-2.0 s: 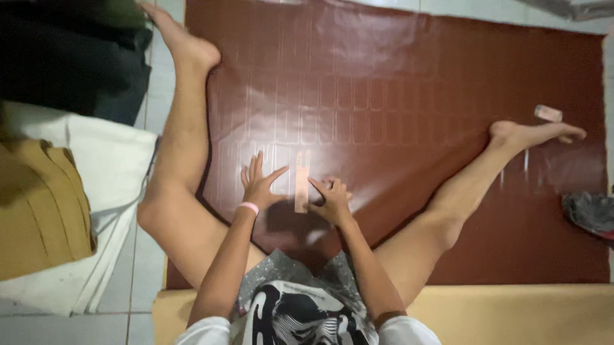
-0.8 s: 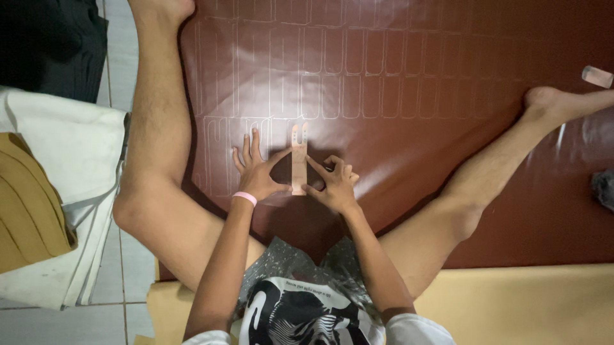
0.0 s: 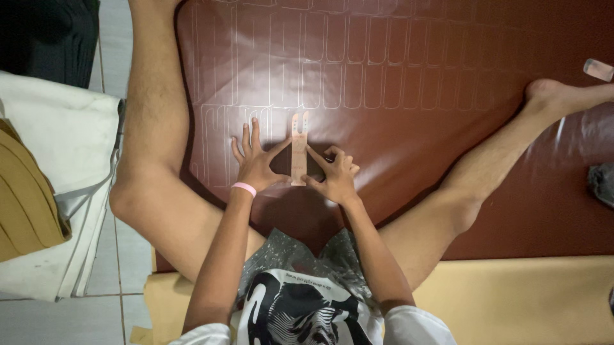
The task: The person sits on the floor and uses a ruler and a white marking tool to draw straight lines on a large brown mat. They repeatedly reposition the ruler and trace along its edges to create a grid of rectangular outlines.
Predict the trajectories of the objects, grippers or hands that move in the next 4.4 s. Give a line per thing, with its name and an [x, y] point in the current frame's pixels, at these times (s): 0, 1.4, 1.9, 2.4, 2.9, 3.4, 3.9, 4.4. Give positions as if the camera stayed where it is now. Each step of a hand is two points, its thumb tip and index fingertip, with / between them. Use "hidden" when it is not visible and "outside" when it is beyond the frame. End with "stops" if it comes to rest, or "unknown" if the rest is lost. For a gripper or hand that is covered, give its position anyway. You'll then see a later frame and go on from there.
thin marking pen: hidden [286, 178] [284, 179] [296, 117] [305, 124] [308, 119] [310, 123] [300, 193]
left hand: [292, 188]/[290, 141] [310, 172]/[316, 150] [307, 176]/[317, 152] [308, 163]/[312, 143] [301, 158]/[300, 148] [295, 162]/[304, 135] [290, 174]/[301, 133] [290, 171]/[302, 132]
right hand: [303, 181]/[310, 150] [288, 178]/[282, 178] [289, 179]/[283, 177] [305, 120]/[297, 117] [314, 124]/[308, 121] [312, 122]/[309, 120] [315, 130]/[309, 124] [315, 203]/[304, 195]

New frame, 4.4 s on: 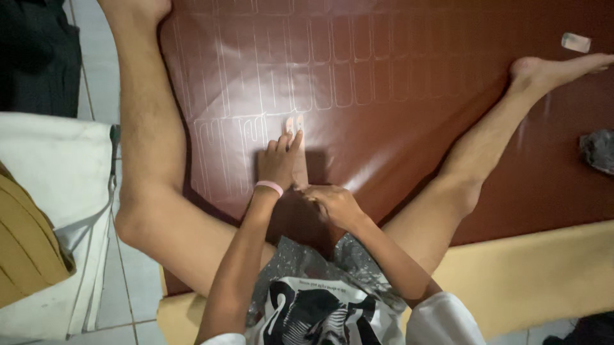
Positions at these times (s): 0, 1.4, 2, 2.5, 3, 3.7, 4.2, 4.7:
pink notched ruler template: [299, 153] [301, 157] [301, 153] [283, 162] [304, 153] stops
thin marking pen: [304, 193] [307, 132] [306, 123] [353, 173] hidden hidden hidden hidden
left hand: [292, 172]/[300, 133] [297, 173]/[304, 151] [296, 170]/[309, 152] [290, 146]/[279, 136] [299, 184]/[295, 144] [300, 183]/[295, 143] [298, 183]/[295, 144] [298, 176]/[295, 146]
right hand: [320, 201]/[309, 194] [317, 128]/[309, 126] [312, 122]/[304, 121] [360, 175]/[356, 172] [312, 187]/[315, 155] [308, 182]/[311, 150] stops

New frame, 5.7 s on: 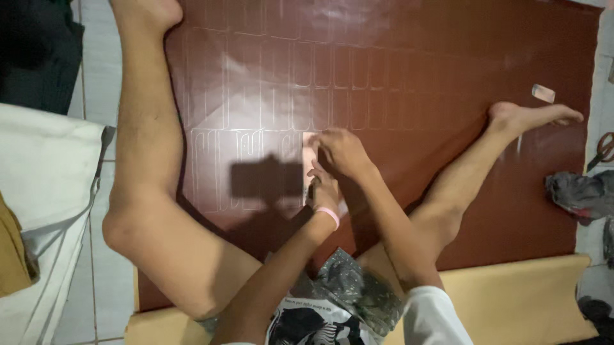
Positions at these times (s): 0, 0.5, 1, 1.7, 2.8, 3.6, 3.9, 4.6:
pink notched ruler template: [309, 168] [308, 168] [307, 167] [308, 167] [308, 166] [306, 166] [305, 165] [265, 174]
thin marking pen: [315, 141] [330, 138] [319, 210] [313, 207] [326, 192] [313, 191] [314, 191] [365, 179]
left hand: [314, 195]/[325, 175] [318, 189]/[316, 182] [300, 201]/[309, 187] [301, 201]/[309, 185] [299, 202]/[308, 177] [300, 201]/[308, 171] [300, 203]/[307, 175] [283, 176]/[263, 163]
right hand: [321, 151]/[312, 145] [336, 137]/[329, 134] [326, 222]/[320, 211] [322, 216]/[314, 208] [338, 199]/[329, 191] [322, 201]/[314, 190] [322, 195]/[313, 188] [377, 184]/[369, 183]

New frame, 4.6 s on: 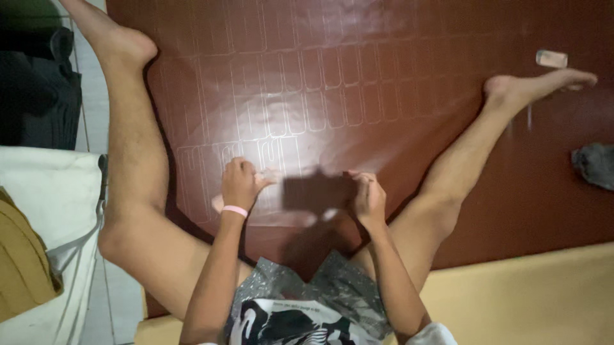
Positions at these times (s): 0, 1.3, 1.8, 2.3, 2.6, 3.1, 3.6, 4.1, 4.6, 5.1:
pink notched ruler template: [255, 182] [306, 166] [306, 166] [306, 167] [306, 166] [315, 163] [317, 167] [320, 173] [314, 174] [313, 173]
thin marking pen: [351, 174] hidden hidden hidden hidden [311, 181] [311, 157] [316, 141] [314, 137] hidden
left hand: [273, 182]/[253, 171] [305, 199]/[297, 159] [305, 199]/[297, 160] [305, 200]/[298, 159] [305, 199]/[297, 161] [320, 193]/[332, 172] [319, 193]/[323, 175] [315, 185]/[316, 169] [308, 187]/[311, 152] [307, 194]/[311, 153]
right hand: [363, 178]/[356, 179] [311, 200]/[316, 167] [312, 199]/[315, 166] [310, 202]/[316, 168] [312, 200]/[316, 168] [318, 183]/[314, 183] [317, 162]/[318, 163] [324, 144]/[318, 141] [322, 138]/[317, 136] [327, 180]/[325, 174]

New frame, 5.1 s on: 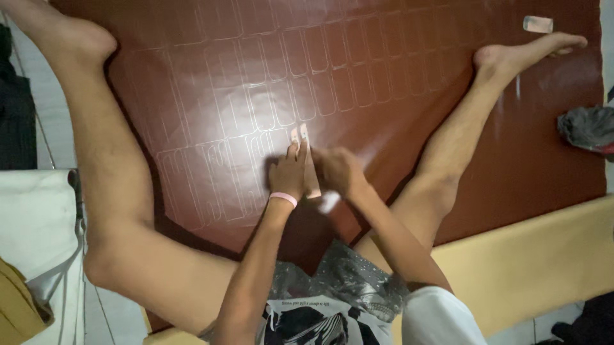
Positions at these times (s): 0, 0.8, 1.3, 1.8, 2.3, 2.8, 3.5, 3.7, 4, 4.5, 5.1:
pink notched ruler template: [308, 162] [304, 154] [301, 154] [303, 158] [305, 158] [303, 163] [287, 173] [315, 149] [306, 147] [309, 148] [304, 145]
left hand: [304, 185]/[304, 142] [303, 184]/[304, 145] [299, 181]/[303, 151] [298, 179]/[304, 155] [297, 176]/[305, 156] [292, 178]/[313, 161] [289, 150]/[278, 156] [316, 146]/[293, 131] [308, 176]/[297, 142] [306, 179]/[293, 139] [307, 181]/[295, 138]
right hand: [324, 168]/[321, 163] [338, 166]/[327, 156] [318, 127]/[312, 127] [310, 128]/[306, 129] [307, 127]/[301, 128] [310, 127]/[303, 129] [432, 246]/[404, 236] [414, 186]/[394, 165] [417, 126]/[412, 100] [322, 179]/[323, 146] [317, 177]/[314, 145]

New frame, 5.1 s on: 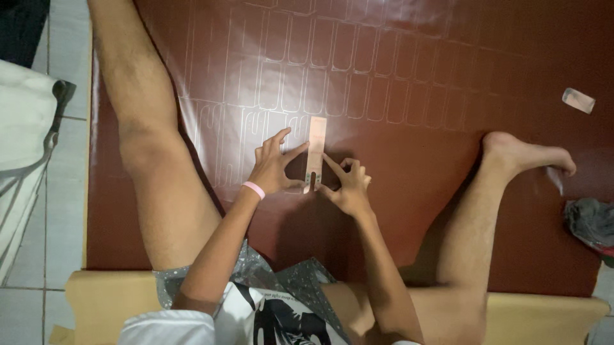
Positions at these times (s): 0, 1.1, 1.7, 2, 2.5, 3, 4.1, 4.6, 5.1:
thin marking pen: hidden hidden [304, 186] [313, 157] [337, 126] [323, 197] [314, 198] [320, 180] [322, 189]
left hand: [304, 190]/[308, 144] [298, 188]/[306, 151] [323, 184]/[329, 161] [314, 185]/[328, 162] [327, 177]/[330, 162] [300, 192]/[315, 180] [301, 195]/[313, 180] [300, 192]/[314, 166] [295, 193]/[312, 174]
right hand: [315, 190]/[325, 157] [318, 189]/[328, 159] [309, 187]/[300, 184] [319, 153]/[315, 152] [343, 126]/[337, 124] [329, 208]/[321, 200] [322, 203]/[312, 197] [330, 188]/[317, 178] [335, 194]/[325, 186]

